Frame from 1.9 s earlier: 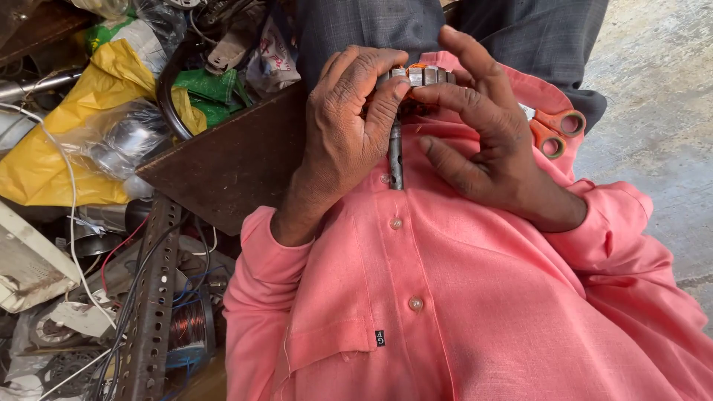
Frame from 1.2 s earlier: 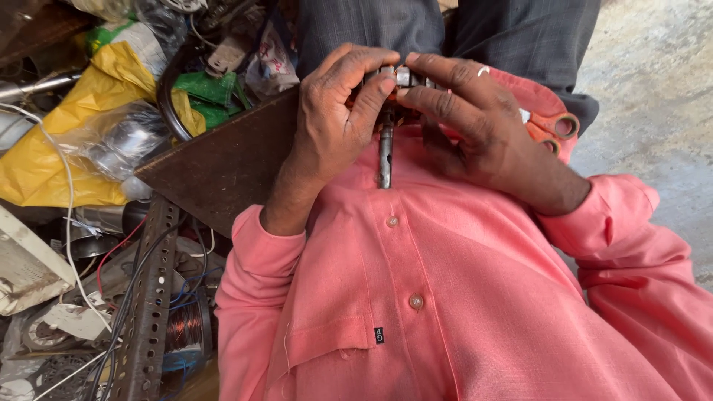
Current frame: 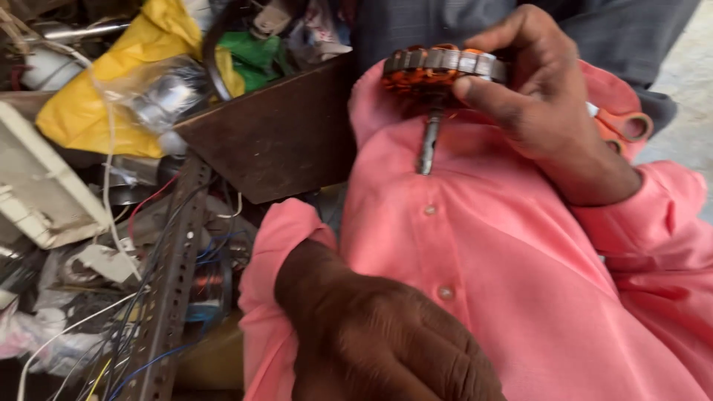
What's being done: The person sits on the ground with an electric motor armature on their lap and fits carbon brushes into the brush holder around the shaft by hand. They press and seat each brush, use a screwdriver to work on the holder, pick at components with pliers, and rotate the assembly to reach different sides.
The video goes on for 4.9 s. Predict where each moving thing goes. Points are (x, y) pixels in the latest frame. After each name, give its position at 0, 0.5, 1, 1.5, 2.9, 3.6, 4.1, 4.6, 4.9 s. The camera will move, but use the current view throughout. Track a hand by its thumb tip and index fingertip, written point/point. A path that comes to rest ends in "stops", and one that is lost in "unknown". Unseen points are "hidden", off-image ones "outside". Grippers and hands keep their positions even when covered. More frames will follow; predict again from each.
copper-wound motor armature with shaft: (442, 71) (444, 72) (448, 71) (447, 68) (448, 66) (447, 67) (450, 61) (449, 64) (456, 94)
small white insulation strip: hidden hidden hidden (442, 77) (451, 76) (455, 73) (452, 70) (456, 58) hidden
left hand: (448, 394)/(460, 384) (394, 108)/(403, 98) (432, 86)/(428, 80) (439, 86)/(441, 75) (449, 95)/(454, 82) (450, 93)/(457, 72) (447, 74)/(447, 33) (446, 62)/(445, 44) (448, 144)/(446, 136)
right hand: (464, 84)/(484, 48) (459, 90)/(484, 63) (458, 90)/(483, 61) (459, 88)/(481, 59) (456, 90)/(476, 53) (452, 86)/(472, 59) (453, 80)/(473, 52) (462, 71)/(466, 47) (464, 157)/(507, 101)

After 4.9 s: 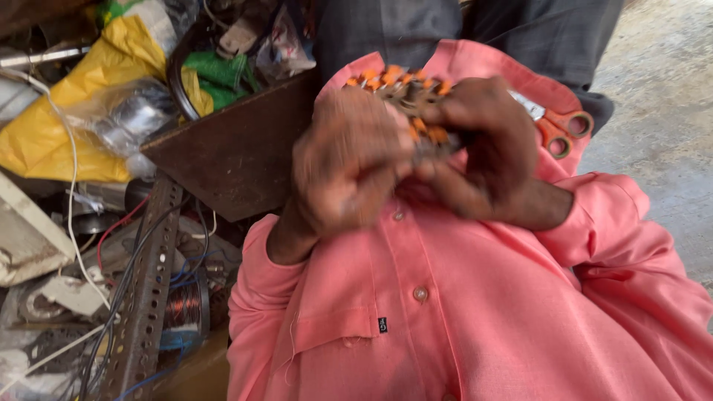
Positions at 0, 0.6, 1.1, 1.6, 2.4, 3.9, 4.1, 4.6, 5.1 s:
copper-wound motor armature with shaft: (405, 109) (404, 118) (411, 63) (408, 72) (412, 95) (395, 87) (400, 87) (409, 77) (408, 86)
left hand: (403, 155)/(399, 148) (398, 125)/(390, 111) (393, 73)/(404, 55) (401, 90)/(415, 75) (408, 111)/(418, 103) (364, 99)/(367, 83) (384, 103)/(402, 92) (412, 89)/(416, 86) (390, 99)/(389, 51)
right hand: (420, 165)/(451, 113) (410, 136)/(421, 101) (409, 87)/(413, 39) (404, 93)/(407, 52) (436, 116)/(430, 85) (398, 116)/(398, 80) (403, 113)/(404, 78) (417, 106)/(415, 68) (440, 117)/(443, 63)

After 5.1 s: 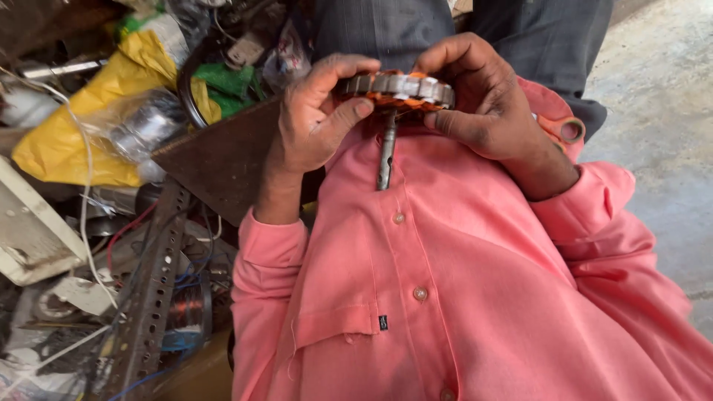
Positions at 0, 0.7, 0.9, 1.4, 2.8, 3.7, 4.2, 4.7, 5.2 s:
copper-wound motor armature with shaft: (396, 90) (395, 99) (401, 99) (400, 96) (381, 82) (402, 107) stops
orange-handled scissors: (551, 129) (551, 129) (551, 129) (551, 129) (551, 129) (537, 131) (498, 81) (480, 73) (545, 126)
small white insulation strip: hidden hidden hidden hidden hidden outside (474, 4) (481, 5) (474, 8)
left hand: (379, 103)/(378, 57) (398, 107)/(383, 79) (403, 109)/(387, 88) (402, 103)/(390, 74) unknown
right hand: (428, 121)/(429, 68) (408, 116)/(413, 90) (409, 118)/(417, 92) (419, 132)/(429, 80) (399, 95)/(394, 54) (537, 154)/(537, 119) (494, 124)/(496, 53) (471, 120)/(479, 44) (538, 147)/(537, 120)

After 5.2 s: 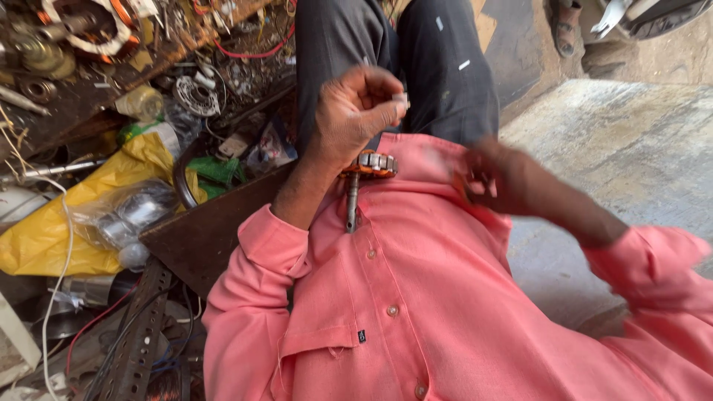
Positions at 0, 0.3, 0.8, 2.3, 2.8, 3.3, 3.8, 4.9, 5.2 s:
small white insulation strip: (401, 101) (413, 110) (406, 111) (397, 119) (390, 82) (353, 159) (355, 164) (360, 160) (360, 158)
left hand: (402, 104)/(396, 87) (408, 112)/(411, 102) (401, 114)/(397, 93) (393, 120)/(381, 95) (385, 78)/(387, 68) (346, 166)/(345, 156) (346, 173)/(352, 167) (357, 171)/(359, 159) (356, 169)/(360, 158)
right hand: (468, 192)/(462, 172) (450, 145)/(450, 128) (416, 121)/(411, 110) (406, 121)/(403, 112) (366, 162)/(365, 127) (372, 168)/(359, 141) (369, 167)/(360, 146) stops

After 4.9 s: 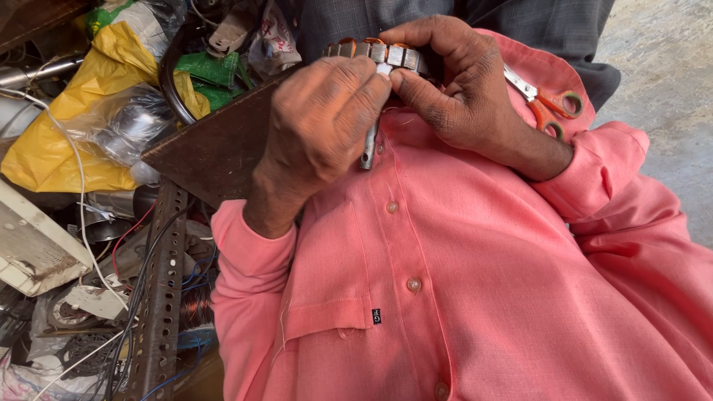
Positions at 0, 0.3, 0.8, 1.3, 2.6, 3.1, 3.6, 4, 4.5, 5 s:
copper-wound motor armature with shaft: (379, 57) (377, 55) (380, 55) (383, 65) (373, 61) (380, 75) (381, 59) (380, 62) (375, 55) (375, 65)
left hand: (379, 87)/(382, 70) (377, 84)/(384, 68) (380, 82)/(382, 66) (378, 73)/(370, 49) (371, 76)/(359, 47) (380, 87)/(356, 64) (380, 74)/(363, 52) (378, 78)/(359, 58) (372, 76)/(351, 51) (373, 78)/(370, 78)
right hand: (392, 80)/(391, 44) (394, 77)/(391, 41) (391, 79)/(389, 43) (393, 78)/(398, 53) (392, 83)/(383, 44) (394, 98)/(397, 63) (409, 96)/(420, 60) (406, 110)/(400, 70) (412, 97)/(389, 68) (418, 101)/(395, 80)

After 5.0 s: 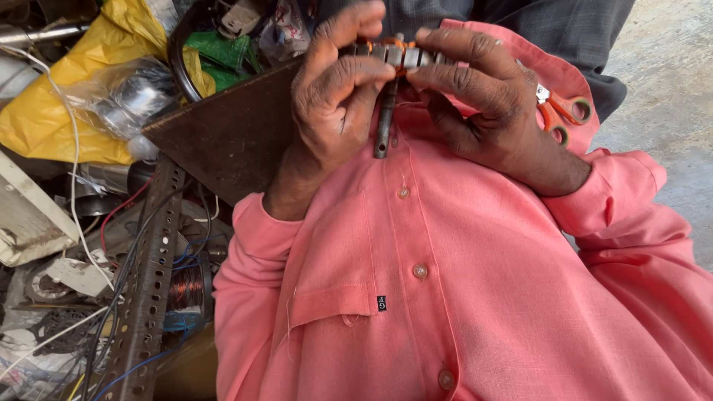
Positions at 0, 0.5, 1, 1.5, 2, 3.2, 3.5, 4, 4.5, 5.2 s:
copper-wound motor armature with shaft: (394, 59) (411, 46) (430, 43) (430, 26) (433, 41) (439, 38) (440, 40) (440, 41) (440, 40) (428, 48)
left hand: (391, 71)/(389, 70) (404, 67)/(412, 56) (416, 54)/(417, 11) (421, 45)/(446, 20) (418, 48)/(411, 49) (417, 53)/(437, 22) (422, 55)/(441, 25) (418, 60)/(435, 30) (416, 56)/(433, 28) (403, 62)/(414, 40)
right hand: (433, 99)/(415, 74) (443, 80)/(447, 51) (446, 69)/(439, 23) (451, 59)/(448, 10) (437, 72)/(433, 23) (455, 99)/(467, 46) (443, 113)/(444, 84) (463, 89)/(468, 51) (457, 87)/(460, 52) (443, 98)/(437, 64)

